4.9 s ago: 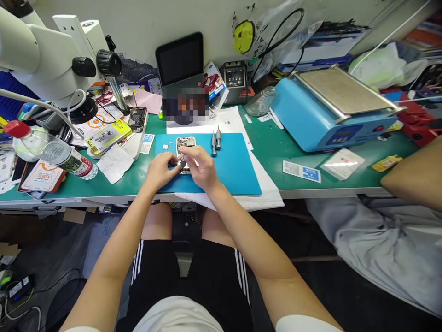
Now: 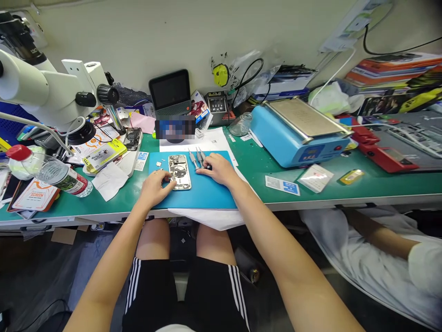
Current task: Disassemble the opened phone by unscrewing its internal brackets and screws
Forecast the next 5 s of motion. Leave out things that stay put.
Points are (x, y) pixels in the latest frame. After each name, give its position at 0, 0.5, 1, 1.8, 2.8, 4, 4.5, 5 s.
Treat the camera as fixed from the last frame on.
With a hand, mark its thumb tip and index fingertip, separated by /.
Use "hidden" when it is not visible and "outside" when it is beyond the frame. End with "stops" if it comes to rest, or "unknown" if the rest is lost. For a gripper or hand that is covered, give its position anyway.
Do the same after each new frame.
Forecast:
grey precision screwdriver: (204, 160) (202, 159) (196, 157) (210, 153) (222, 149) (202, 161) (203, 159) (202, 156)
left hand: (174, 181)/(172, 179) (182, 193)/(174, 173) (174, 187)/(166, 171) (175, 184)/(171, 167) stops
right hand: (196, 170)/(206, 169) (194, 168)/(204, 168) (188, 166)/(197, 167) (207, 151)/(208, 155) (218, 148)/(220, 134) (196, 163)/(193, 161) (198, 161)/(194, 158) (200, 160)/(194, 158)

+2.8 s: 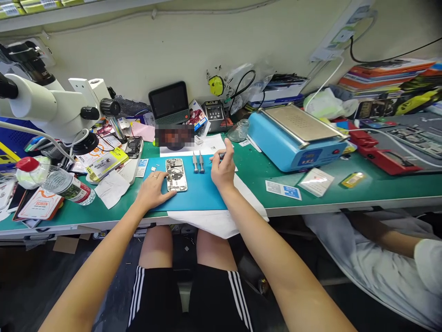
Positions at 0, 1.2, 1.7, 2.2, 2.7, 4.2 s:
grey precision screwdriver: (220, 157) (202, 168) (202, 166) (202, 163) (201, 163) (209, 158)
right hand: (216, 156)/(218, 142) (196, 170)/(194, 168) (198, 168)/(194, 165) (200, 167)/(194, 165) (200, 166)/(195, 164) (204, 163)/(210, 147)

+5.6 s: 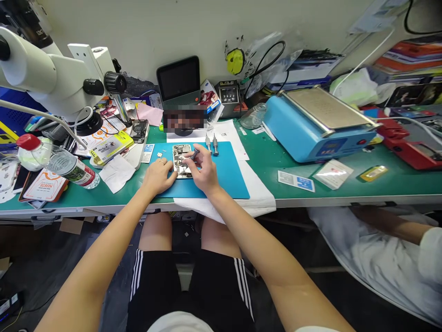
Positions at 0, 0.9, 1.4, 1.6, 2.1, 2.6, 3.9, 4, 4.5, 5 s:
right hand: (187, 160)/(191, 146) (183, 163)/(186, 149) (183, 164)/(181, 151) (183, 164)/(180, 152) (182, 164)/(181, 152) (183, 164)/(181, 152) stops

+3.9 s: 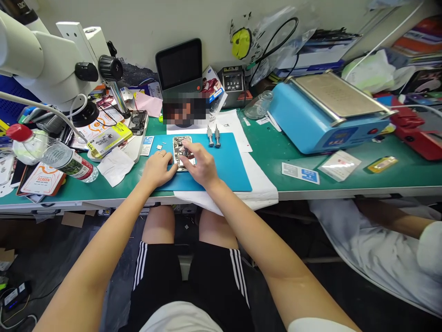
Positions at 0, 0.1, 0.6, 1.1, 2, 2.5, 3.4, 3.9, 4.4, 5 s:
right hand: (182, 157)/(180, 143) (183, 156)/(181, 142) (185, 155)/(181, 140) (184, 156)/(181, 141) (183, 157)/(182, 140) (182, 158)/(182, 140) (184, 158)/(187, 135) (185, 156)/(190, 134) (184, 155)/(190, 135) (183, 158)/(180, 145)

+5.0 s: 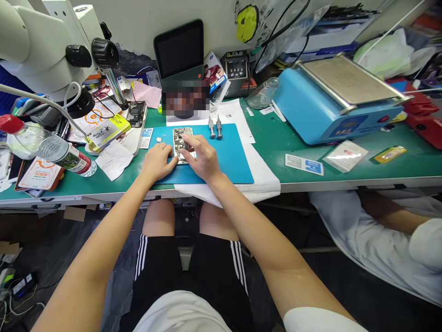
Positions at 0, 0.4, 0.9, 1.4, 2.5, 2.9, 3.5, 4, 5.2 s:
grey precision screwdriver: (186, 145) (187, 142) (185, 144) (187, 142) (222, 121) (206, 131) (218, 125) stops
right hand: (182, 150)/(179, 137) (184, 149)/(181, 132) (182, 149)/(180, 134) (183, 150)/(181, 132) (215, 125)/(211, 120) (206, 138)/(195, 135) (218, 128)/(216, 125) (218, 131)/(216, 131) (224, 135)/(215, 133)

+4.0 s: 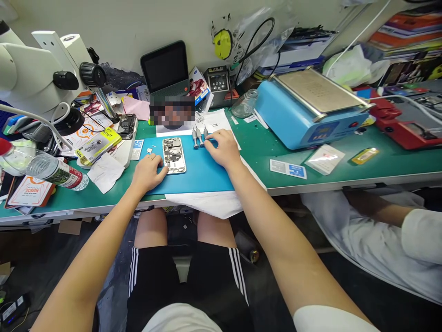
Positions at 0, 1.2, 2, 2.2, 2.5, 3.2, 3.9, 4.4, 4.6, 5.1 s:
grey precision screwdriver: (206, 135) (205, 137) (208, 134) (217, 131) (206, 149) (183, 145) (186, 145) stops
left hand: (166, 166)/(162, 168) (166, 166)/(161, 168) (166, 167)/(162, 169) (166, 168)/(162, 169) (164, 170)/(162, 170) (166, 172)/(163, 171) (172, 174)/(163, 172) stops
right hand: (206, 141)/(204, 141) (212, 144)/(204, 142) (207, 141)/(205, 138) (215, 133)/(214, 131) (215, 131)/(210, 132) (179, 149)/(183, 131) (182, 149)/(188, 133) (183, 149)/(189, 130) (182, 150)/(188, 132) (182, 151)/(188, 134)

